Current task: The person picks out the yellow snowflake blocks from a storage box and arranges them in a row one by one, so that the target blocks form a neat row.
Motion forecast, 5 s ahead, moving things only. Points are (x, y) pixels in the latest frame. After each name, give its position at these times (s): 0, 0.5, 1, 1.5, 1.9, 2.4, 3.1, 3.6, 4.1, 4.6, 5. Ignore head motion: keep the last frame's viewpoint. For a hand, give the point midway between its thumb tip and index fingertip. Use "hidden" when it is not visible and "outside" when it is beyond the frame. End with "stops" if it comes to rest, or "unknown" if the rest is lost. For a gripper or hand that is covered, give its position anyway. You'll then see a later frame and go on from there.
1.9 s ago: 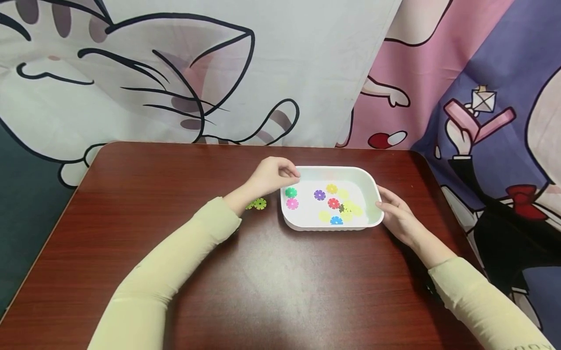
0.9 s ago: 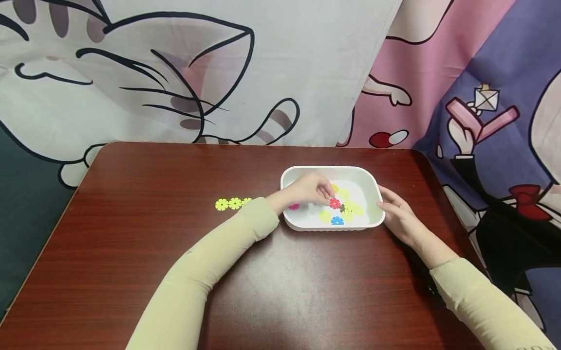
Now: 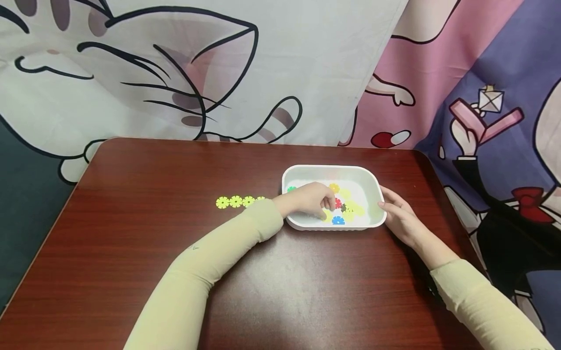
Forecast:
yellow snowflake block: (326, 216) (327, 215) (327, 215) (332, 211) (334, 203) (316, 184) (272, 183) (238, 192) (214, 201) (209, 202) (209, 201)
left hand: (328, 215) (328, 215) (327, 213) (333, 208) (332, 199) (313, 182) (268, 179) (233, 188) (210, 198) (204, 199) (202, 198)

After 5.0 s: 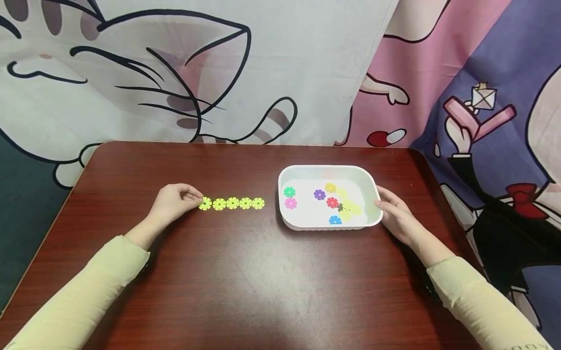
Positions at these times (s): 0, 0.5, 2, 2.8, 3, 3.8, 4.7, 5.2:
left hand: (198, 200) (199, 202) (213, 187) (272, 171) (287, 172) (337, 191) (349, 203) (350, 211)

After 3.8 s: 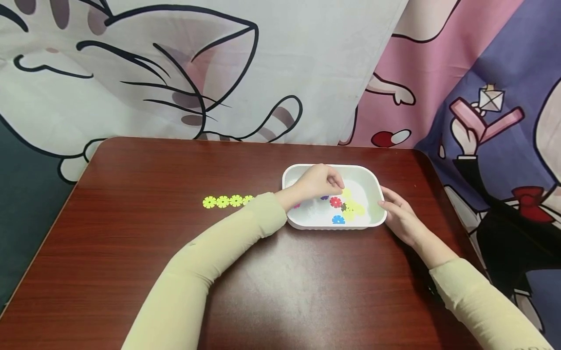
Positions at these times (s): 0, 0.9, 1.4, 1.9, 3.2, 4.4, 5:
yellow snowflake block: (348, 215) (348, 215) (348, 215) (349, 214) (348, 214) (348, 200) (328, 178)
left hand: (342, 190) (353, 203) (354, 211) (352, 214) (350, 216) (350, 196) (327, 173)

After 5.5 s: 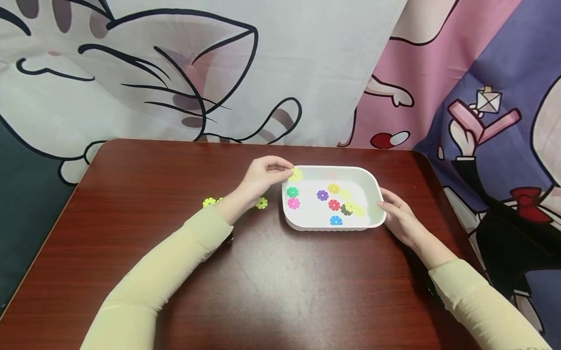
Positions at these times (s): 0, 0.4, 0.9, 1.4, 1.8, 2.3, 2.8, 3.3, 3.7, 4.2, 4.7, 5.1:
yellow snowflake block: (295, 175) (267, 182) (234, 188) (206, 195) (195, 199) stops
left hand: (292, 170) (264, 177) (230, 183) (202, 191) (191, 195) (190, 199) (190, 199) (191, 199) (198, 188) (234, 177) (276, 172) (305, 173)

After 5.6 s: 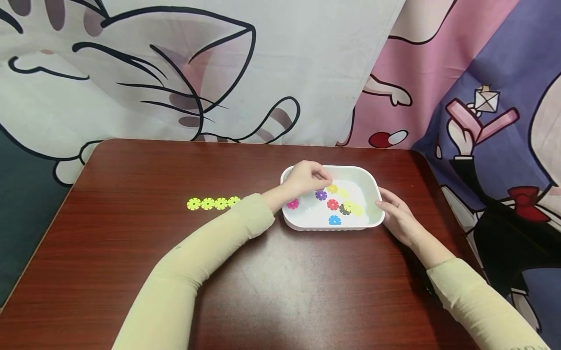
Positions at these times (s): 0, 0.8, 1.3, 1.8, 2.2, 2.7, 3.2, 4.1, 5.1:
yellow snowflake block: (348, 206) (348, 206) (348, 206) (348, 206) (352, 206) (350, 203) (344, 194) (306, 184) (234, 184)
left hand: (330, 182) (352, 195) (352, 198) (353, 204) (354, 208) (352, 208) (348, 198) (309, 188) (237, 185)

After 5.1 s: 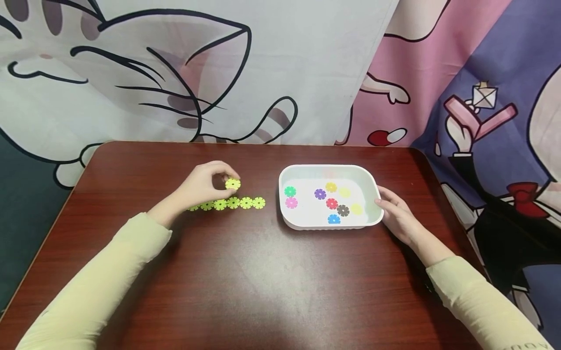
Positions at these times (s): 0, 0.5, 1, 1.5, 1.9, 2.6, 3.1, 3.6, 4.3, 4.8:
yellow snowflake block: (232, 184) (196, 193) (178, 202) stops
left hand: (235, 186) (198, 195) (180, 205) (179, 207) (180, 206) (189, 189) (218, 174) (257, 166) (309, 166) (335, 169)

